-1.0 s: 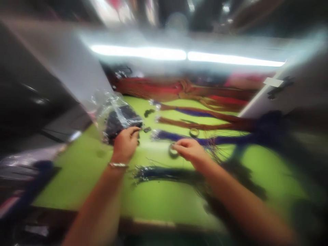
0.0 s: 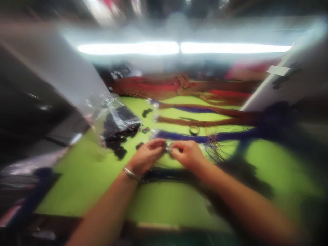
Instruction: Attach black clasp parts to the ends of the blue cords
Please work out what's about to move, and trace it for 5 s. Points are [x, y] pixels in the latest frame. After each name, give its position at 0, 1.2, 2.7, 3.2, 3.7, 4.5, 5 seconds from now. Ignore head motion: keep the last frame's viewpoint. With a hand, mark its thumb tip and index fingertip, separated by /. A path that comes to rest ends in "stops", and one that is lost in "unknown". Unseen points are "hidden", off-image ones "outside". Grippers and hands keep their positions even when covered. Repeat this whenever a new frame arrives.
black clasp part: [164, 146] [166, 151] [167, 160] stops
left hand: [166, 149]/[165, 142] [167, 154]/[169, 149] [167, 161]/[172, 158] unknown
right hand: [174, 150]/[171, 153] [174, 154]/[174, 157] [178, 129]/[176, 130] outside unknown

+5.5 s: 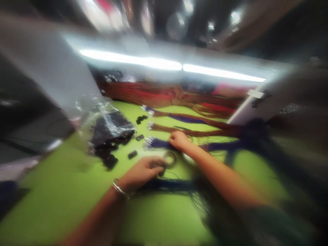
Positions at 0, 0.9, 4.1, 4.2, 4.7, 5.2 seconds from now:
black clasp part: [161, 170] [162, 170] [192, 151] [191, 154] [163, 150] [166, 153]
blue cord: hidden [170, 144] [181, 122] [192, 121] [172, 148] [171, 152]
left hand: [164, 170]/[168, 165] [163, 170]/[168, 165] [199, 155]/[200, 152] [194, 156]/[197, 151] [165, 153]/[165, 145] [166, 155]/[167, 147]
right hand: [171, 140]/[170, 143] [170, 142]/[169, 142] [177, 124]/[176, 127] [190, 122]/[189, 125] [174, 151]/[173, 155] [173, 155]/[173, 159]

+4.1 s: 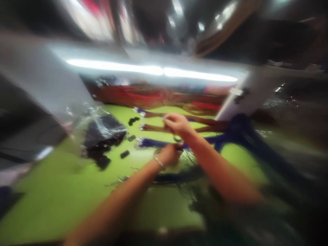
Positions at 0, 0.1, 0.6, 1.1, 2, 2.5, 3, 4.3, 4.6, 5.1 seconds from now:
black clasp part: [179, 147] [178, 150] [151, 148] [154, 150] [156, 151] [158, 152] [157, 152] stops
blue cord: [166, 121] [176, 120] [160, 146] [160, 150] stops
left hand: [185, 150]/[187, 147] [181, 151]/[183, 147] [153, 150]/[154, 143] [155, 153]/[156, 145] [156, 153]/[156, 146] [157, 154]/[157, 148] [159, 155]/[158, 148] [156, 153]/[155, 147] stops
right hand: [162, 124]/[162, 126] [173, 121]/[174, 124] [163, 148]/[162, 152] [161, 152]/[162, 156] [162, 152]/[162, 155] stops

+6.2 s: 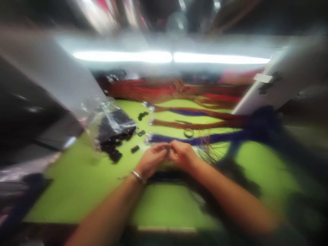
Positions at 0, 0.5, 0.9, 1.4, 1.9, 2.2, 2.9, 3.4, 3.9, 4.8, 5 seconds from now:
black clasp part: [168, 150] [162, 143] [162, 145] [161, 145] [163, 142] [163, 145] [168, 149] [170, 149] [170, 150] [244, 151] [243, 175]
brown cord: hidden hidden [168, 123] [167, 116] [171, 138] [171, 144] [171, 147] [172, 147] [172, 149] [231, 149] hidden
left hand: [170, 151]/[170, 145] [163, 145]/[162, 141] [163, 146]/[162, 142] [162, 146]/[162, 141] [164, 146]/[164, 140] [165, 147]/[165, 140] [168, 150]/[167, 144] [169, 152]/[170, 147] [170, 152]/[170, 147] [170, 149]/[172, 146] [171, 150]/[173, 148]
right hand: [172, 150]/[171, 152] [172, 129]/[171, 132] [167, 124]/[169, 126] [168, 118]/[167, 120] [171, 139]/[170, 142] [174, 145]/[171, 147] [172, 148]/[174, 151] [174, 149]/[175, 154] [173, 151]/[174, 154] [232, 156]/[230, 155] [263, 191]/[252, 171]

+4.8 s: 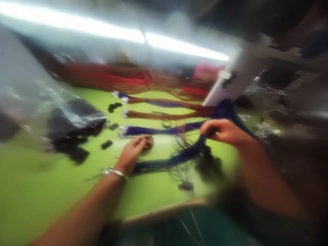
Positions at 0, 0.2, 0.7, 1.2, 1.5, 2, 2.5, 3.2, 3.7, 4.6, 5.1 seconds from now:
black clasp part: [210, 133] [210, 154] hidden hidden hidden hidden hidden hidden hidden hidden hidden
black clasp part: hidden hidden hidden hidden hidden [104, 143] [107, 134] [134, 139] [135, 140] [137, 142] [129, 151]
black clasp with cords attached: [186, 185] [186, 185] [192, 176] [217, 149] hidden hidden hidden hidden hidden hidden hidden
dark blue cord: hidden hidden hidden hidden hidden [127, 161] [138, 139] [142, 140] [142, 141] [141, 143] hidden
left hand: [146, 140]/[150, 137] [148, 141]/[150, 139] [149, 142]/[150, 139] [136, 136]/[140, 134] [82, 123]/[88, 120] [112, 147]/[110, 143] [113, 135]/[114, 130] [134, 141]/[135, 134] [136, 143]/[137, 136] [139, 145]/[138, 139] [130, 160]/[135, 153]
right hand: [201, 138]/[200, 138] [223, 163]/[216, 149] [196, 178]/[185, 177] [223, 149]/[221, 150] [180, 151]/[178, 149] [130, 158]/[129, 158] [139, 143]/[139, 145] [144, 141]/[142, 144] [144, 144]/[143, 146] [144, 146]/[145, 151] [149, 139]/[146, 142]

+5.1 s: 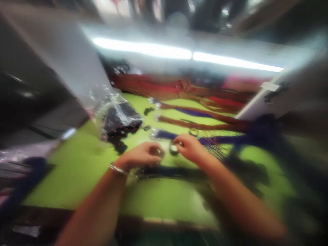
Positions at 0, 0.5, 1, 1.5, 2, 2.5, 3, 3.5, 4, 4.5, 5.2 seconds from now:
black clasp part: [160, 152] [161, 154] [162, 149] [169, 145] [169, 146] [169, 146] [169, 146] [171, 148] [166, 142] stops
blue cord: hidden [189, 133] [166, 138] [173, 145] [173, 145] [172, 145] [173, 145] [173, 147] hidden hidden hidden
brown cord: hidden hidden hidden hidden hidden hidden hidden hidden hidden [178, 123] [170, 114]
left hand: [161, 160]/[165, 155] [161, 162]/[166, 157] [162, 156]/[166, 151] [169, 147]/[169, 141] [169, 147]/[170, 142] [171, 148]/[169, 144] [169, 147]/[169, 144] [172, 150]/[172, 146] [169, 145]/[168, 140] stops
right hand: [178, 144]/[174, 146] [190, 134]/[187, 135] [167, 140]/[164, 143] [176, 145]/[175, 148] [175, 146]/[177, 151] [174, 147]/[174, 152] [175, 147]/[172, 148] [175, 150]/[175, 154] [179, 145]/[178, 147] [177, 124]/[178, 125] [171, 116]/[169, 118]

